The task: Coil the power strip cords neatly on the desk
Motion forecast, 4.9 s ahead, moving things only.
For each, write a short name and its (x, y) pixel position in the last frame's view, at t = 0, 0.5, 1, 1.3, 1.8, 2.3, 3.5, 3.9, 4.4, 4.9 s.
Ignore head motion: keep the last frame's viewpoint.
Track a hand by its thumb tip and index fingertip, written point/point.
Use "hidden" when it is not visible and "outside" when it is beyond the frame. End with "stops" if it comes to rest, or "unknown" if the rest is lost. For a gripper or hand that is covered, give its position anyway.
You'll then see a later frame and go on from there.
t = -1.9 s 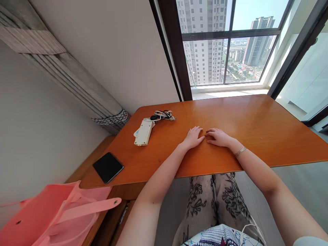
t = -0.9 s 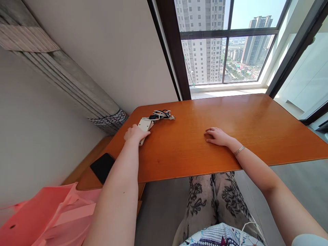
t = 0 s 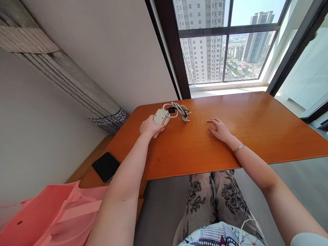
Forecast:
cream power strip with black cord: (160, 120) (195, 122) (194, 123) (181, 133) (177, 136) (175, 138) (175, 139) (177, 139) (173, 138) (172, 137)
white power strip with grey cord: (166, 121) (201, 125) (200, 120) (183, 126) (180, 128) (178, 129) (179, 130) (181, 130) (178, 126) (182, 121)
left hand: (165, 125)/(157, 118) (196, 131)/(192, 120) (198, 128)/(194, 111) (207, 123)/(212, 114) (203, 122)/(206, 117) (201, 122)/(204, 116) (205, 125)/(204, 118) (206, 133)/(206, 128) (199, 125)/(200, 123) (199, 127)/(200, 126)
right hand: (209, 128)/(206, 122) (214, 123)/(219, 112) (218, 119)/(217, 115) (214, 122)/(210, 118) (212, 122)/(221, 110) (213, 121)/(214, 114) (217, 116)/(220, 114) (220, 118)/(224, 113) (222, 115)/(225, 113) (216, 120)/(220, 109)

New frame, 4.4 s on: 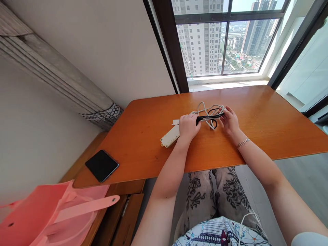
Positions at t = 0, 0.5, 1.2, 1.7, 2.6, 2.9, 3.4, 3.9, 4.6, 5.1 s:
cream power strip with black cord: (172, 135) (171, 134) (174, 134) (174, 134) (176, 135) (176, 135) (177, 135) stops
white power strip with grey cord: (176, 122) (180, 116) (182, 117) (180, 117) (168, 117) stops
left hand: (199, 121)/(200, 118) (198, 123)/(200, 121) (205, 127)/(204, 122) (205, 121)/(207, 112) (193, 119)/(188, 108) (191, 117)/(190, 110) (194, 119)/(192, 111) (195, 119)/(193, 112) (214, 130)/(217, 125) (217, 134)/(217, 127)
right hand: (223, 110)/(226, 108) (216, 116)/(221, 103) (220, 113)/(222, 115) (221, 118)/(220, 114) (228, 113)/(225, 108) (226, 109)/(228, 105) (229, 106)/(227, 115) (232, 109)/(233, 118) (227, 110)/(224, 107) (226, 107)/(222, 109)

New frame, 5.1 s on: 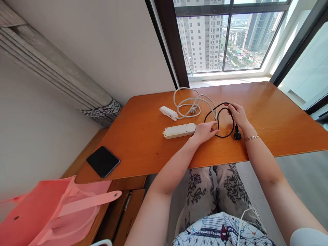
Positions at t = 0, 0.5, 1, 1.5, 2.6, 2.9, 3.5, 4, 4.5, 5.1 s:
left hand: (218, 131)/(217, 124) (205, 125)/(212, 123) (208, 124)/(212, 124) (208, 123)/(208, 121) (206, 123)/(205, 118) (207, 124)/(208, 118) (191, 107)/(198, 115) (214, 125)/(216, 120) (213, 136)/(210, 138) (212, 121)/(210, 125)
right hand: (227, 104)/(223, 106) (239, 102)/(238, 108) (243, 94)/(236, 102) (235, 98)/(228, 105) (224, 109)/(224, 104) (216, 115)/(222, 100) (251, 93)/(245, 102) (267, 97)/(266, 93) (244, 100)/(247, 95) (219, 114)/(214, 115)

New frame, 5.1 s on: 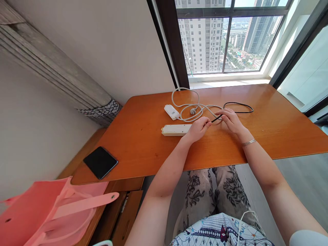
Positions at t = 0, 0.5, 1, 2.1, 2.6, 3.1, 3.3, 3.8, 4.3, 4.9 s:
cream power strip with black cord: (177, 130) (181, 128) (205, 131) (210, 140) (212, 145) (212, 145) (209, 143) (205, 146) stops
left hand: (212, 122)/(210, 127) (213, 126)/(213, 125) (205, 109)/(204, 118) (205, 114)/(208, 115) (210, 119)/(213, 117) (213, 120)/(209, 120) (209, 119)/(207, 118) (206, 120)/(206, 122) (205, 120)/(208, 120) (203, 110)/(209, 121)
right hand: (219, 116)/(214, 116) (234, 105)/(229, 107) (227, 105)/(224, 102) (212, 121)/(210, 122) (216, 121)/(210, 120) (214, 117)/(212, 112) (219, 113)/(217, 107) (219, 114)/(212, 110) (225, 109)/(219, 109) (218, 112)/(212, 115)

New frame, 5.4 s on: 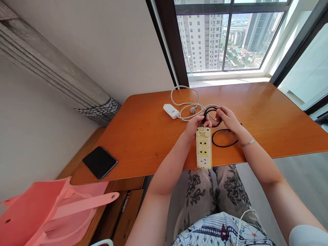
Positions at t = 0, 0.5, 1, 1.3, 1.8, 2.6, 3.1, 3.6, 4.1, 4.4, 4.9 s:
cream power strip with black cord: (204, 148) (204, 146) (203, 146) (204, 147) (202, 147) (199, 138) (198, 128) (199, 128) (202, 130) (202, 131) (205, 134)
left hand: (205, 114)/(206, 120) (206, 113)/(209, 115) (205, 110)/(210, 115) (205, 109)/(209, 113) (202, 107)/(208, 112) (188, 101)/(190, 108) (171, 98)/(176, 105) (173, 97)/(179, 104) (180, 98)/(181, 104) (182, 98)/(185, 103) (191, 101)/(191, 109)
right hand: (216, 109)/(213, 111) (217, 107)/(222, 116) (215, 108)/(217, 115) (216, 108)/(211, 111) (213, 107)/(208, 107) (216, 112)/(215, 110) (217, 107)/(215, 100) (212, 120)/(207, 112) (202, 132)/(195, 118) (209, 136)/(195, 120) (196, 130)/(191, 114)

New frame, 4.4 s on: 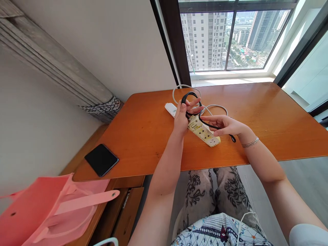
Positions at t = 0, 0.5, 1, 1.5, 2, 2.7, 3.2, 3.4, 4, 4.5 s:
cream power strip with black cord: (204, 131) (206, 135) (202, 130) (206, 147) (206, 143) (207, 144) (206, 141) stops
left hand: (184, 98)/(187, 103) (193, 101)/(193, 109) (184, 97)/(188, 105) (195, 106)/(201, 113) (186, 106)/(195, 112) (193, 105)/(196, 111) (187, 104)/(191, 109) (186, 104)/(190, 109) (183, 102)/(190, 110) (187, 101)/(193, 109)
right hand: (211, 137)/(197, 121) (197, 131)/(193, 114) (212, 144)/(206, 140) (203, 101)/(198, 96) (209, 101)/(206, 109) (216, 97)/(209, 106) (214, 111)/(207, 110) (212, 113)/(208, 111) (209, 114)/(205, 109) (210, 115)/(208, 110)

